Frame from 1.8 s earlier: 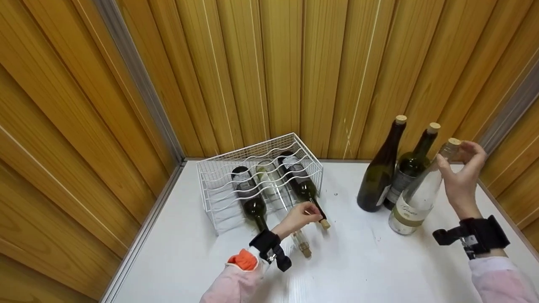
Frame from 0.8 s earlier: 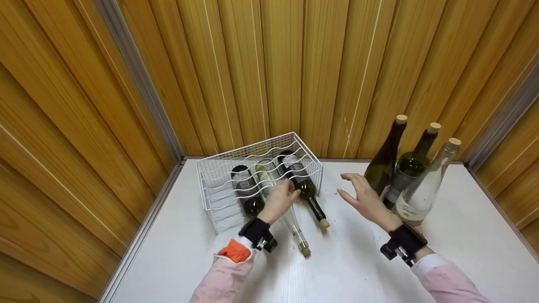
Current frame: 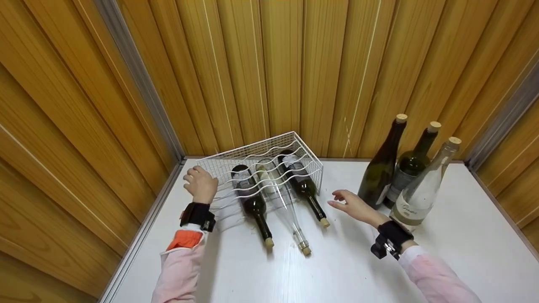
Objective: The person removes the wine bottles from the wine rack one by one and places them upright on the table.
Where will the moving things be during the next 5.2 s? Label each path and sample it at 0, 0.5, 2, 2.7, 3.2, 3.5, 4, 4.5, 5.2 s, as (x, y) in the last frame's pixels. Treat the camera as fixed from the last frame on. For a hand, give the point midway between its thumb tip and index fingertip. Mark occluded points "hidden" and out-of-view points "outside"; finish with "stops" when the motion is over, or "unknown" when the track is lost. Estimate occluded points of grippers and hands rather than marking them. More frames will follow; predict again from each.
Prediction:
dark green wine bottle: (303, 185) (303, 185) (303, 186) (308, 194) (315, 199) (322, 202) (331, 205) (344, 206) (350, 204)
left hand: (211, 177) (204, 191) stops
right hand: (335, 201) (329, 201) (316, 213) (322, 221) (330, 227) (339, 230) (353, 230) (374, 229) (392, 215)

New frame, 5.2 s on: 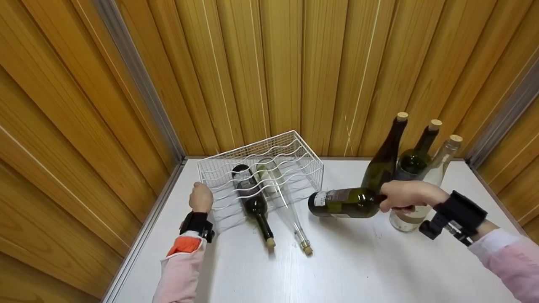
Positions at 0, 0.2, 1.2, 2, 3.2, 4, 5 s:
dark green wine bottle: (352, 203) (353, 203) (353, 207) (353, 209) (350, 208) (347, 200) (336, 182)
left hand: (205, 192) (205, 191) (299, 187) (341, 215) (338, 219) (338, 214) (338, 202)
right hand: (394, 214) (393, 212) (393, 214) (390, 216) (386, 214) (351, 164) (377, 131)

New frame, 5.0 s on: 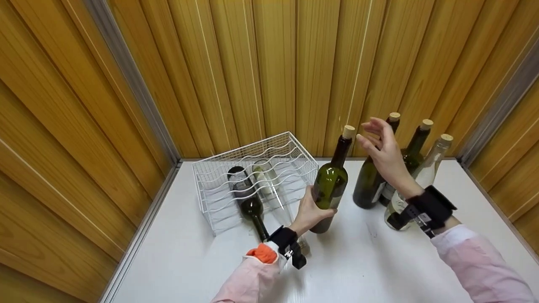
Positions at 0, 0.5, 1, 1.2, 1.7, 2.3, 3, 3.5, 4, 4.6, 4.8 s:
dark green wine bottle: (331, 183) (332, 183) (336, 186) (337, 187) (340, 189) (342, 191) (363, 196) (379, 194) stops
left hand: (333, 202) (335, 203) (339, 207) (341, 208) (346, 210) (347, 212) (338, 209) (331, 209) stops
right hand: (370, 131) (345, 152) (338, 155) (339, 154) (345, 155) (347, 158) (369, 161) (387, 161) stops

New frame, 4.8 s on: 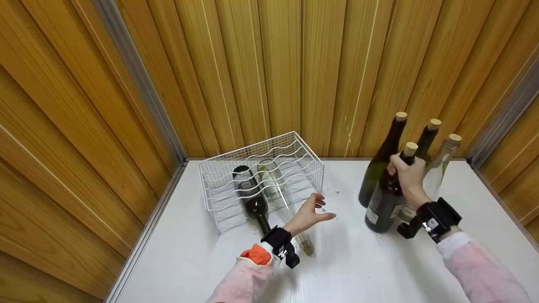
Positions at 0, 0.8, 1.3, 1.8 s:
left hand: (334, 210) (329, 200) (313, 190) (278, 171)
right hand: (396, 163) (395, 161) (411, 141) (389, 145)

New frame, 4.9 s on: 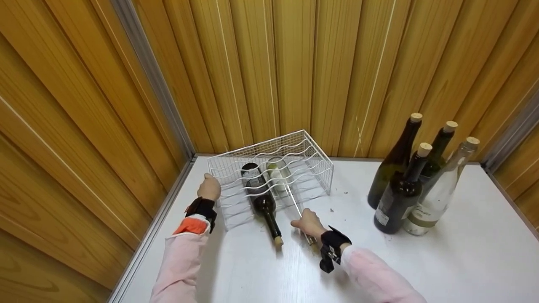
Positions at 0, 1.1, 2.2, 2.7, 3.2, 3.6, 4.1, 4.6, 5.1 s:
clear glass wine bottle: (289, 196) (297, 196) (324, 202) (336, 203) (342, 204) (343, 204) (346, 204) stops
right hand: (302, 225) (321, 223) (360, 221) (378, 217) (384, 212) (385, 211) (385, 211) (385, 211) (390, 211)

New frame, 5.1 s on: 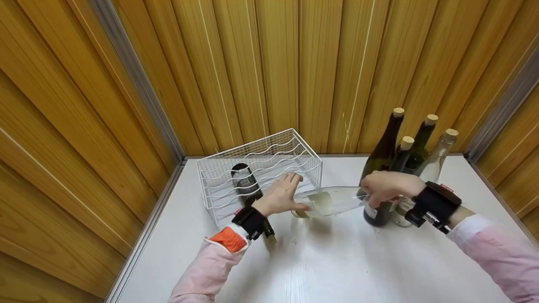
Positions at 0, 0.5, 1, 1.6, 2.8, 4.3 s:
clear glass wine bottle: (336, 200) (338, 202) (339, 206) (341, 208) (340, 197) (327, 182)
left hand: (311, 198) (326, 210) (328, 214) (328, 217) (325, 214) (330, 207)
right hand: (377, 204) (375, 205) (375, 210) (376, 211) (352, 146) (358, 143)

